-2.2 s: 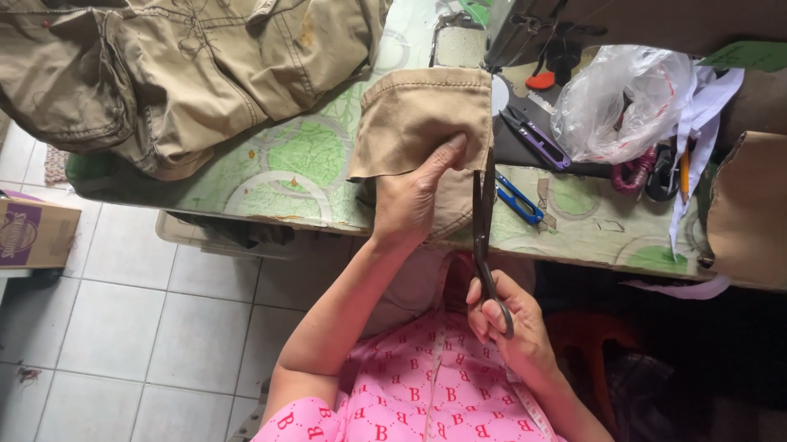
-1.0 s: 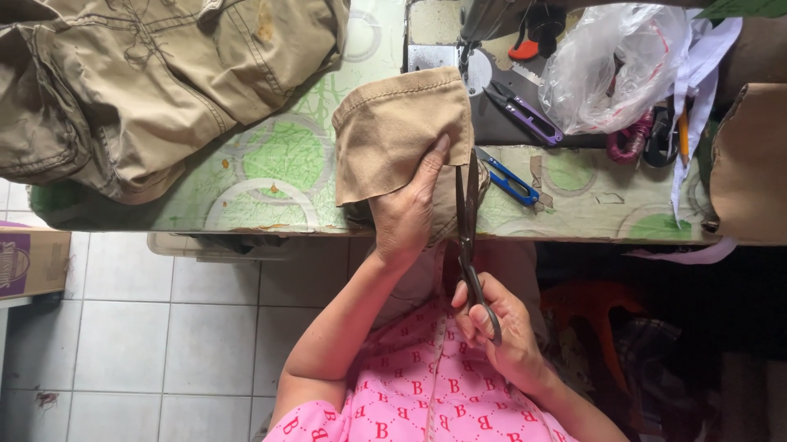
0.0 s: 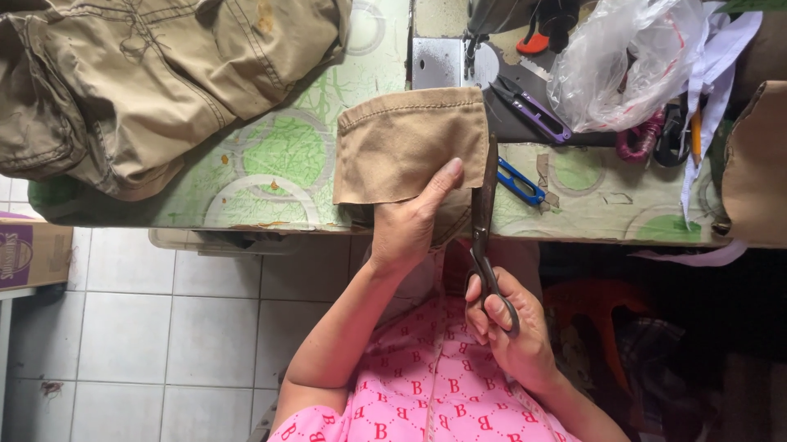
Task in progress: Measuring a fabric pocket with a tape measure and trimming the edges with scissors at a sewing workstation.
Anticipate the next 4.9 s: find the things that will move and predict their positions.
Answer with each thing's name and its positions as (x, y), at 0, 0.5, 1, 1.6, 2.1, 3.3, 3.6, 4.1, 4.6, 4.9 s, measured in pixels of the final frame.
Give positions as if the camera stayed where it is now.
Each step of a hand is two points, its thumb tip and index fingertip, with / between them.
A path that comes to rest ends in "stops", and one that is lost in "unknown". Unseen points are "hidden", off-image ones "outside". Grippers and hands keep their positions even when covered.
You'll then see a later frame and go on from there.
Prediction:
large dark metal scissors: (481, 238) (480, 236) (478, 240) (484, 237) (485, 234) (494, 219) (494, 220) (497, 221) (491, 231) (495, 230)
hemmed khaki fabric piece: (411, 144) (412, 149) (413, 150) (415, 155) (419, 157) (432, 159) (435, 159) (439, 163) (437, 164) (436, 169)
left hand: (457, 165)/(453, 158) (458, 167)/(445, 139) (457, 170)/(445, 145) (460, 181)/(451, 158) (462, 186)/(451, 160) (461, 195)/(457, 176) (460, 196)/(453, 173) (464, 199)/(451, 166) (468, 205)/(456, 183) (466, 206)/(459, 189)
right hand: (491, 299)/(472, 299) (485, 299)/(474, 300) (473, 301)/(475, 303) (494, 302)/(478, 305) (488, 299)/(486, 308) (511, 290)/(478, 288) (505, 294)/(477, 286) (496, 290)/(478, 292) (486, 295)/(472, 295) (497, 296)/(475, 290)

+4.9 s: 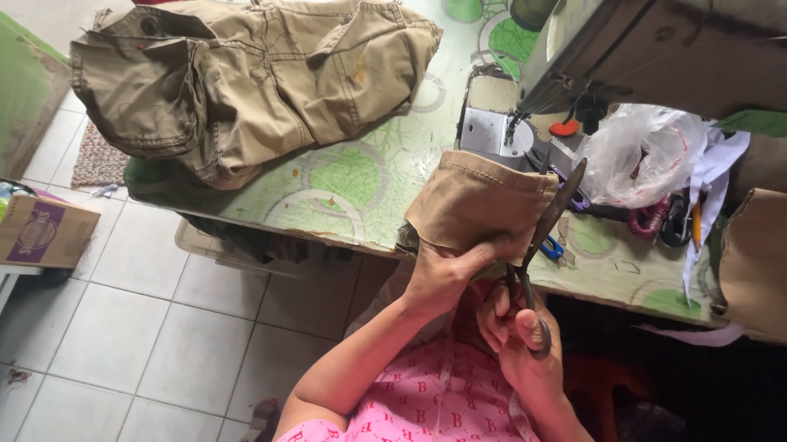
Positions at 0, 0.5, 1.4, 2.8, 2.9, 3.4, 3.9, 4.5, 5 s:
large dark metal scissors: (528, 260) (518, 257) (503, 267) (507, 274) (507, 275) (487, 260) (485, 215) stops
hemmed khaki fabric piece: (481, 205) (476, 203) (442, 202) (440, 152) (440, 148) (432, 152) (436, 170) (440, 178) (437, 179)
left hand: (503, 239)/(497, 225) (500, 240)/(492, 214) (506, 224)/(486, 209) (476, 174)/(465, 139) (476, 168)/(466, 133) (467, 165)/(463, 147) (470, 169)/(464, 157) (479, 179)/(465, 159) (480, 182)/(466, 162)
right hand: (526, 314)/(501, 314) (493, 305)/(493, 318) (483, 321)/(480, 328) (538, 339)/(514, 342) (536, 341)/(511, 344) (510, 320)/(488, 322) (490, 282)/(463, 278) (484, 276)/(466, 274) (465, 275)/(466, 284)

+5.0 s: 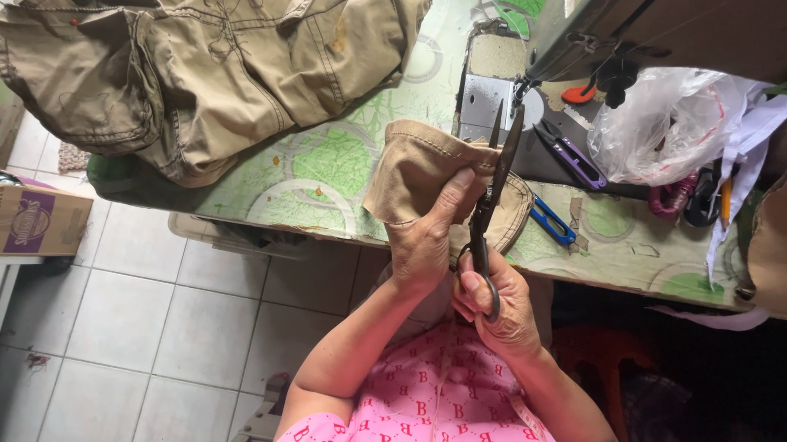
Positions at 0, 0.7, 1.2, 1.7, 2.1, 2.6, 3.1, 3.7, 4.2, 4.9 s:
large dark metal scissors: (487, 206) (490, 208) (496, 276) (519, 277) (504, 279) (506, 278) (507, 272) (505, 270) (498, 277) (499, 275)
hemmed khaki fabric piece: (428, 171) (428, 172) (397, 138) (404, 149) (411, 156) (416, 162) (429, 173) (438, 183) stops
left hand: (478, 173)/(462, 151) (492, 176)/(474, 154) (456, 154)/(440, 126) (446, 168)/(440, 137) (451, 178)/(445, 132) (457, 188)/(446, 145) (477, 209)/(466, 163) (488, 221)/(477, 168) (480, 216)/(474, 186) (483, 216)/(468, 170)
right hand: (464, 272)/(465, 282) (472, 273)/(467, 279) (516, 350)/(514, 349) (558, 353)/(532, 345) (552, 348)/(526, 346) (553, 348)/(525, 346) (547, 339)/(520, 334) (528, 336)/(520, 335) (516, 341)/(507, 340) (506, 338)/(508, 339)

